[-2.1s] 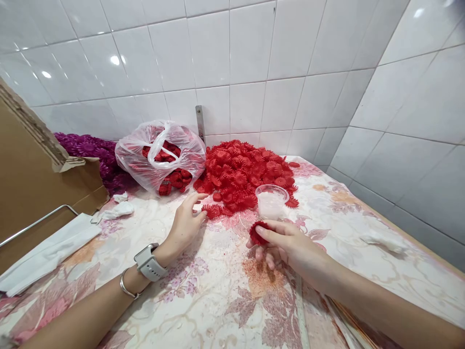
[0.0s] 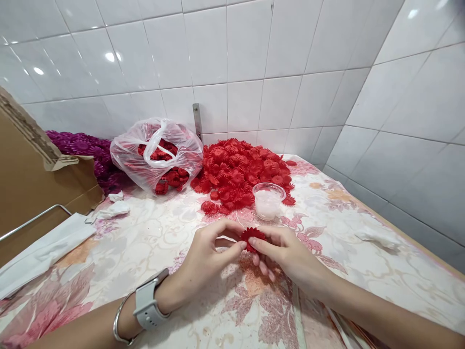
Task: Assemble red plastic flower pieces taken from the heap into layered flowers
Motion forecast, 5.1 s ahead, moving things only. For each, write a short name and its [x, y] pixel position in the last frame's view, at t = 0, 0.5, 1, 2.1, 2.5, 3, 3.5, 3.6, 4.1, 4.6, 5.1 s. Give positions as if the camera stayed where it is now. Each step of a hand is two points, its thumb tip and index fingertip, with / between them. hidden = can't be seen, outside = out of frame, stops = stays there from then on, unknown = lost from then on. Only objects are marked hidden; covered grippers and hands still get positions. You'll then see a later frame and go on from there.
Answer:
stack of red flower pieces: [252, 238] [255, 240] [250, 239] [265, 232] [262, 230] [258, 233] [256, 229] [257, 228] [254, 236] stops
red plastic flower piece: hidden hidden hidden [215, 218] [209, 207] [208, 209] [211, 207] stops
left hand: [244, 242]/[248, 236] [249, 244]/[252, 238] [244, 234]/[246, 241] [223, 213]/[224, 220] [205, 208]/[207, 208] [206, 212]/[216, 208] [201, 206]/[211, 200] [206, 210]/[217, 204] [244, 235]/[243, 231] [250, 246]/[251, 244] [256, 254]/[247, 243]
right hand: [242, 236]/[246, 248] [243, 235]/[250, 253] [242, 236]/[246, 253] [257, 233]/[266, 247] [255, 225]/[263, 239] [250, 230]/[252, 239] [250, 230]/[249, 235] [252, 229]/[252, 237] [245, 234]/[253, 247] [244, 241]/[251, 250] [247, 245]/[249, 252]

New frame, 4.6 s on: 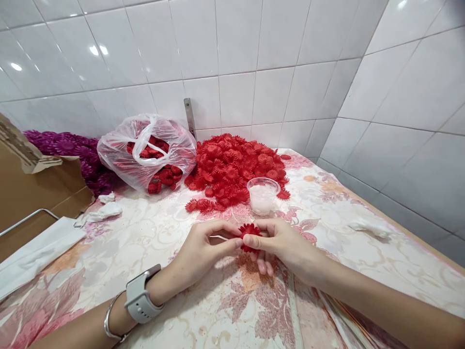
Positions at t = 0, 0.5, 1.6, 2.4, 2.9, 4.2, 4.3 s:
stack of red flower pieces: [250, 237] [247, 235] [253, 225] [252, 235] [253, 238] [248, 239] [248, 240]
left hand: [244, 243]/[245, 241] [250, 251]/[242, 239] [198, 204]/[206, 194] [245, 243]/[241, 235] [241, 246]/[247, 240] [243, 240]/[243, 241] [237, 233]/[236, 240]
right hand: [238, 238]/[246, 246] [241, 242]/[244, 248] [247, 221]/[247, 231] [238, 234]/[245, 247] [237, 236]/[247, 253] [239, 237]/[248, 255] [240, 235]/[243, 250]

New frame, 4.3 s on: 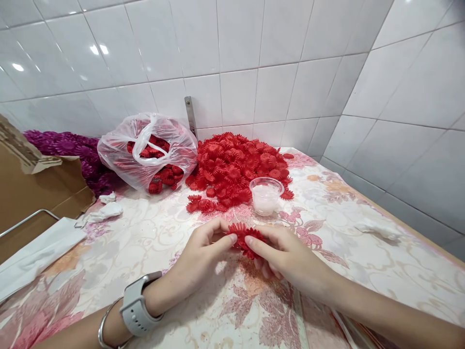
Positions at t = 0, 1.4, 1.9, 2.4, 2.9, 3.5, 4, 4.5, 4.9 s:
stack of red flower pieces: [251, 242] [257, 228] [252, 231] [254, 229] [262, 235] [253, 232] [255, 240] [253, 226] [255, 231]
red plastic flower piece: hidden hidden hidden hidden hidden hidden [237, 227] [204, 204] hidden
right hand: [243, 238]/[246, 253] [249, 229]/[250, 236] [248, 232]/[249, 240] [244, 226]/[255, 247] [244, 226]/[254, 249] [244, 236]/[249, 245] [243, 236]/[241, 245] [248, 227]/[253, 240] [245, 228]/[255, 244]

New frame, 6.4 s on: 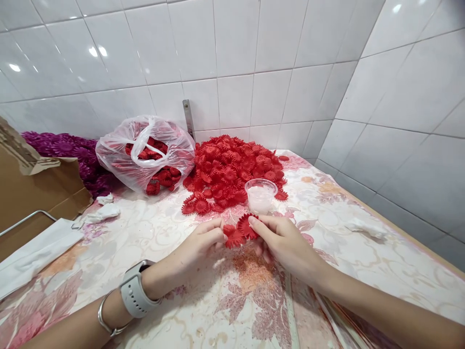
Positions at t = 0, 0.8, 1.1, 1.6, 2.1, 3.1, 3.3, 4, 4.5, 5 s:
stack of red flower pieces: [248, 227] [248, 239] [258, 224] [249, 231] [249, 230] [249, 233] [265, 213] [253, 230] [249, 237] [247, 234]
red plastic flower piece: [232, 236] [239, 246] [238, 241] [208, 222] [208, 222] hidden hidden hidden hidden hidden
red plastic flower piece: hidden hidden hidden hidden hidden [235, 233] [230, 234] [211, 227] hidden hidden
left hand: [230, 241]/[229, 242] [241, 236]/[250, 260] [245, 246]/[245, 263] [197, 195]/[193, 179] [207, 201]/[208, 197] [233, 237]/[230, 242] [226, 229]/[226, 236] [221, 230]/[217, 230] [196, 197]/[193, 181] [239, 236]/[239, 243]
right hand: [248, 218]/[257, 243] [249, 239]/[255, 256] [258, 221]/[260, 236] [245, 223]/[246, 237] [243, 231]/[249, 240] [243, 227]/[249, 241] [255, 209]/[262, 226] [247, 221]/[259, 237] [245, 228]/[254, 244] [242, 235]/[240, 240]

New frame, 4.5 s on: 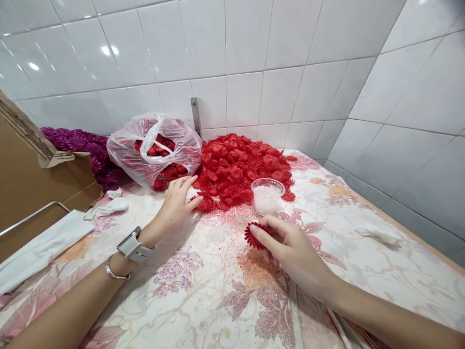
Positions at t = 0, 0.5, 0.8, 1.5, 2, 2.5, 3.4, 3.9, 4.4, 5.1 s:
stack of red flower pieces: [255, 236] [253, 233] [251, 237] [262, 240] [254, 233] [261, 223] [255, 239] [277, 209] [251, 232] [251, 231]
red plastic flower piece: hidden hidden hidden hidden [240, 239] [199, 202] hidden hidden hidden hidden
left hand: [202, 195]/[199, 178] [244, 234]/[244, 241] [242, 236]/[245, 247] [251, 243]/[240, 253] [238, 239]/[237, 248] [197, 188]/[196, 184] [250, 238]/[239, 244] [212, 196]/[214, 200] [220, 202]/[221, 200] [243, 234]/[237, 244]
right hand: [250, 227]/[259, 243] [248, 233]/[245, 238] [243, 234]/[243, 243] [242, 241]/[265, 249] [245, 228]/[259, 245] [252, 217]/[254, 229] [243, 240]/[266, 247] [269, 203]/[270, 216] [246, 229]/[244, 233] [246, 235]/[241, 229]

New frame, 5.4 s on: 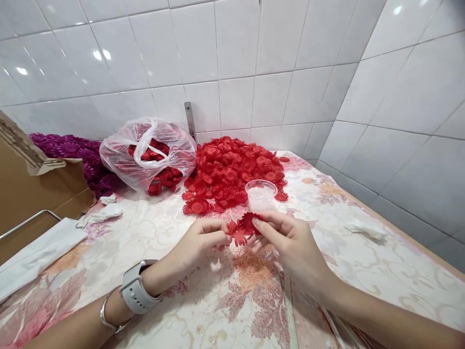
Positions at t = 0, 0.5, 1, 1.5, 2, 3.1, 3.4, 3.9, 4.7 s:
stack of red flower pieces: [251, 224] [245, 227] [245, 234] [241, 235] [256, 226] [245, 235] [244, 233] [242, 239] [240, 236]
red plastic flower piece: [237, 232] [203, 213] [176, 199] stops
left hand: [231, 239]/[221, 247] [197, 190]/[195, 188] [237, 227]/[219, 243] [233, 233]/[227, 247] [227, 232]/[240, 244] [229, 223]/[228, 231] [231, 229]/[226, 245] [234, 236]/[231, 255] [232, 243]/[237, 255]
right hand: [250, 220]/[245, 219] [244, 226]/[239, 226] [239, 236]/[250, 242] [241, 230]/[249, 240] [260, 216]/[258, 225] [239, 230]/[237, 241] [237, 230]/[238, 243] [233, 236]/[239, 246] [241, 234]/[235, 239]

